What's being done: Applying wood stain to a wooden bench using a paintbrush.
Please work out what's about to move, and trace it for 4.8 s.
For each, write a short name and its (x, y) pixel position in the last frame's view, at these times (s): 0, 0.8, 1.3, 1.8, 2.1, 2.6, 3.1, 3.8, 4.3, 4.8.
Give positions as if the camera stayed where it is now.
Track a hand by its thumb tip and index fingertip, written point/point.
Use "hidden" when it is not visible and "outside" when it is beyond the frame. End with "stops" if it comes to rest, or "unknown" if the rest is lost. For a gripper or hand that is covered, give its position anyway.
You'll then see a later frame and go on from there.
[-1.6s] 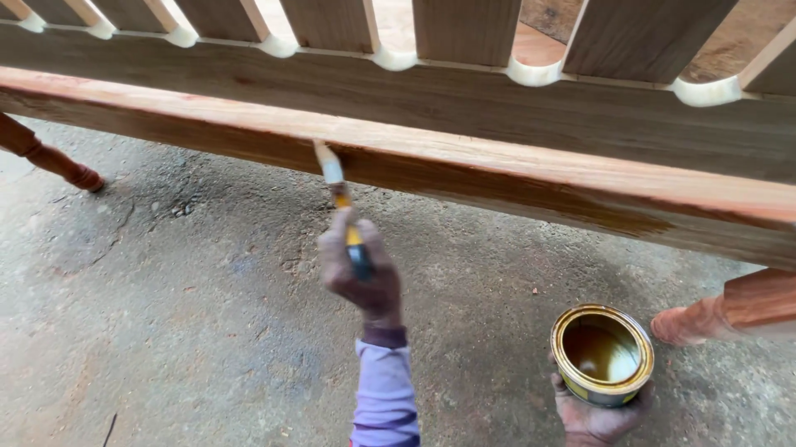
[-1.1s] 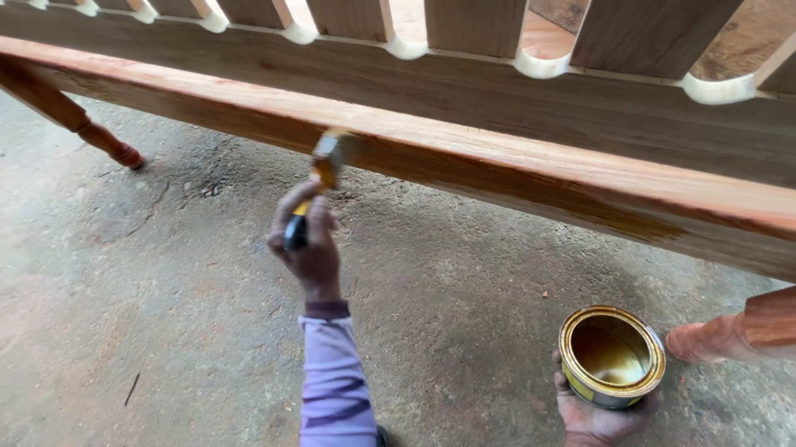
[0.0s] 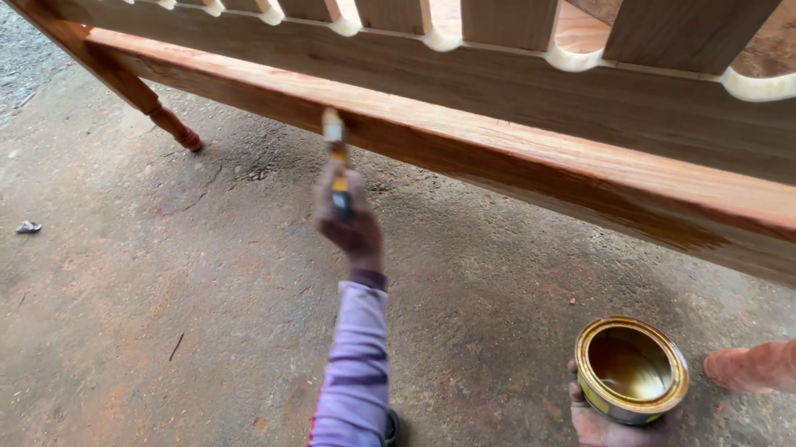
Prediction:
paintbrush with yellow and black handle: (338, 164) (455, 225) (512, 255) (458, 236) (505, 251) (437, 217) (791, 349) outside (544, 237) (546, 233)
open yellow and green can of wood stain: (629, 371) (674, 410) (679, 406) (655, 393) (660, 392) (673, 401) (751, 446) outside (715, 421) (742, 434)
left hand: (350, 175)/(341, 166) (460, 245)/(459, 230) (510, 276)/(512, 262) (459, 250)/(456, 238) (505, 266)/(506, 252) (452, 236)/(447, 223) (778, 388)/(784, 363) outside (560, 261)/(555, 242) (556, 259)/(556, 245)
right hand: (681, 382)/(629, 341) outside/(704, 399) outside/(694, 387) (720, 424)/(671, 371) (714, 429)/(668, 370) (740, 443)/(695, 387) outside/(761, 427) outside/(774, 422) outside/(745, 415) outside/(772, 423)

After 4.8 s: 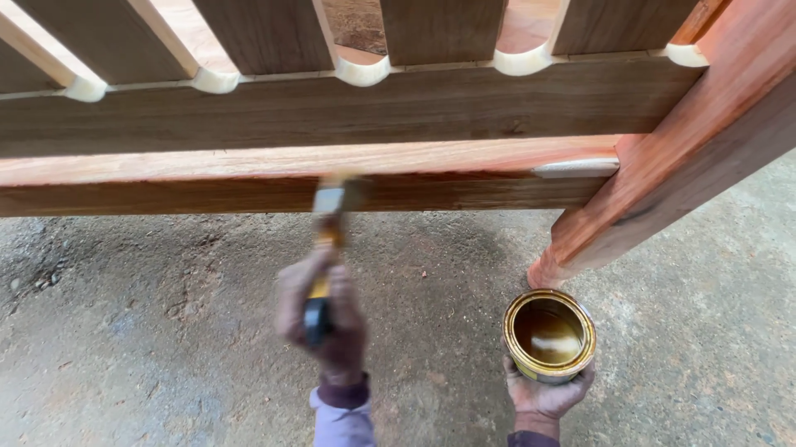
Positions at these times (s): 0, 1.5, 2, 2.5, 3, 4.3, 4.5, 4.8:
paintbrush with yellow and black handle: (327, 248) (298, 254) (342, 268) (448, 233) (200, 213) hidden hidden hidden
open yellow and green can of wood stain: (550, 337) (542, 374) (510, 426) (459, 386) outside hidden hidden hidden
left hand: (343, 269)/(340, 257) (320, 272)/(315, 261) (348, 296)/(348, 285) (453, 252)/(455, 235) (214, 239)/(210, 218) unknown
right hand: (595, 358)/(562, 319) (589, 411)/(563, 359) outside/(523, 400) (486, 402)/(469, 363) outside/(473, 418) unknown

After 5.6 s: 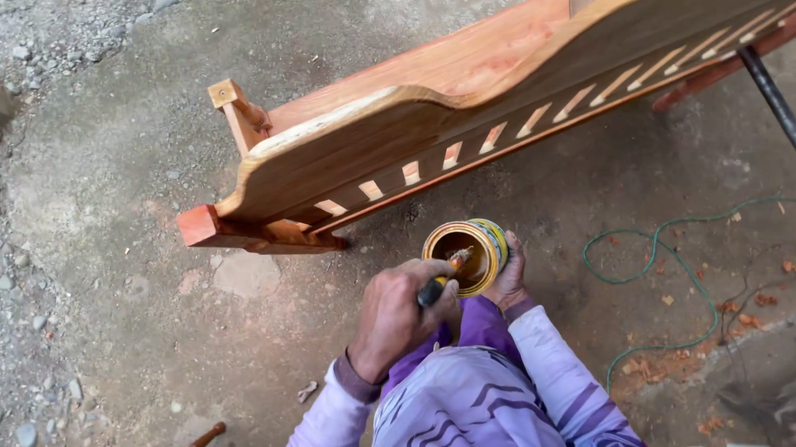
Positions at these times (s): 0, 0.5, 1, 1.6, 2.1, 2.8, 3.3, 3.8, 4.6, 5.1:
paintbrush with yellow and black handle: (448, 271) (439, 274) (434, 274) (395, 265) (424, 261) (398, 214) (403, 194) (425, 180) (379, 178) (338, 181)
open yellow and green can of wood stain: (466, 256) (461, 266) (459, 265) (459, 253) (482, 235) (478, 210) (497, 214) (472, 210) (476, 212) (479, 205)
left hand: (451, 284)/(447, 265) (446, 278)/(442, 264) (438, 283)/(438, 264) (386, 269)/(389, 261) (395, 266)/(403, 260) (395, 230)/(391, 215) (406, 209)/(395, 199) (427, 186)/(417, 180) (377, 186)/(376, 176) (335, 184)/(332, 175)
right hand: (512, 230)/(468, 225) (507, 243)/(474, 236) (507, 242)/(474, 236) (505, 228)/(471, 223) (526, 204)/(494, 206) (516, 184)/(477, 191) (521, 192)/(496, 193) (498, 201)/(472, 201) (501, 207)/(477, 202) (503, 200)/(480, 195)

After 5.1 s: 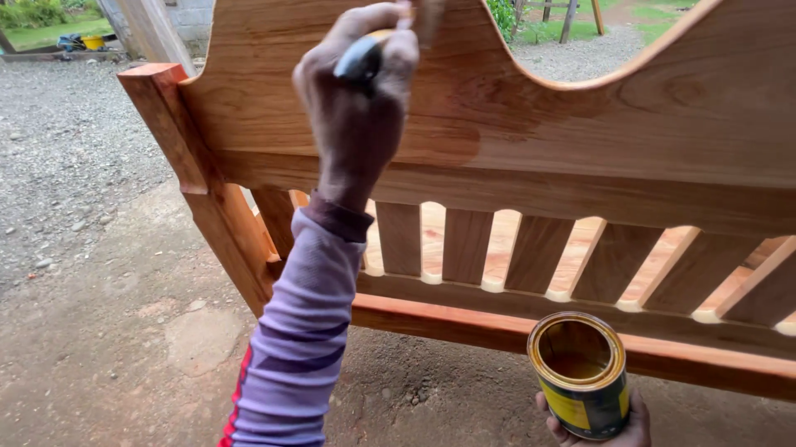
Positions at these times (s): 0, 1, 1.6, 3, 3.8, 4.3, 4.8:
paintbrush with yellow and black handle: (396, 31) outside (307, 19) (403, 146) (435, 162) (461, 158) (695, 159)
open yellow and green can of wood stain: (580, 375) (597, 378) (598, 373) (639, 395) (674, 397) (704, 406) (686, 403)
left hand: (388, 24)/(392, 14) outside outside (420, 161)/(412, 143) (455, 172)/(444, 157) (460, 165)/(457, 156) (691, 179)/(687, 168)
right hand: (636, 385)/(584, 361) (656, 387)/(600, 357) (659, 386)/(588, 350) (700, 418)/(640, 372) (751, 436)/(667, 384) outside/(697, 392) (759, 442)/(684, 390)

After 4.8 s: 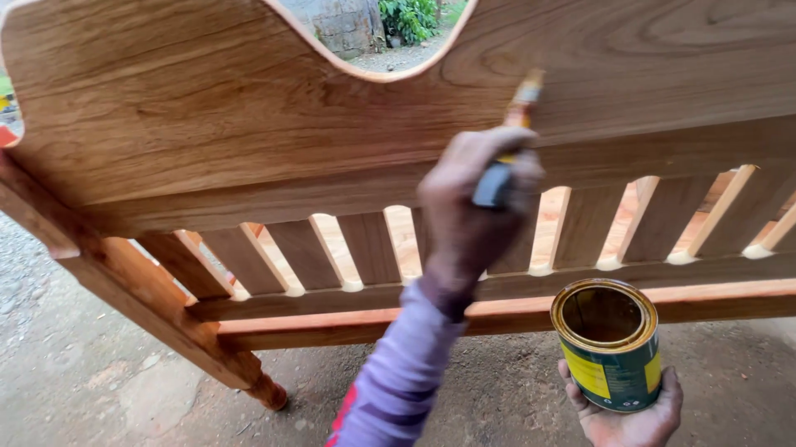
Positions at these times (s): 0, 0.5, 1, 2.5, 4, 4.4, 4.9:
paintbrush with yellow and black handle: (512, 134) (411, 139) (208, 146) (344, 152) (376, 356) (458, 376) (438, 343)
open yellow and green can of wood stain: (608, 345) (603, 343) (607, 344) (584, 362) (507, 383) (521, 405) (512, 399)
left hand: (514, 153)/(509, 144) (427, 149)/(419, 138) (224, 150)/(225, 142) (347, 165)/(346, 149) (364, 368)/(376, 345) (462, 390)/(467, 374) (450, 357)/(440, 358)
right hand: (668, 365)/(606, 333) (664, 367)/(605, 333) (667, 362)/(609, 332) (651, 387)/(583, 346) (572, 382)/(531, 356) (580, 391)/(534, 367) (575, 387)/(528, 360)

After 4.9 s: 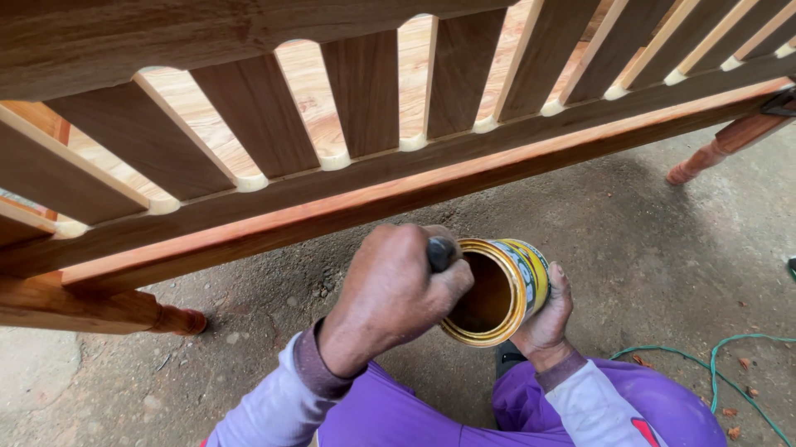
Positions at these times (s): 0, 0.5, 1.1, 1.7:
paintbrush with yellow and black handle: (444, 258) (434, 256) (415, 256) (469, 307)
open yellow and green can of wood stain: (495, 289) (502, 270) (496, 268) (507, 271)
left hand: (465, 271)/(448, 275) (409, 244)/(422, 246) (379, 255)/(394, 248) (460, 349)/(473, 330)

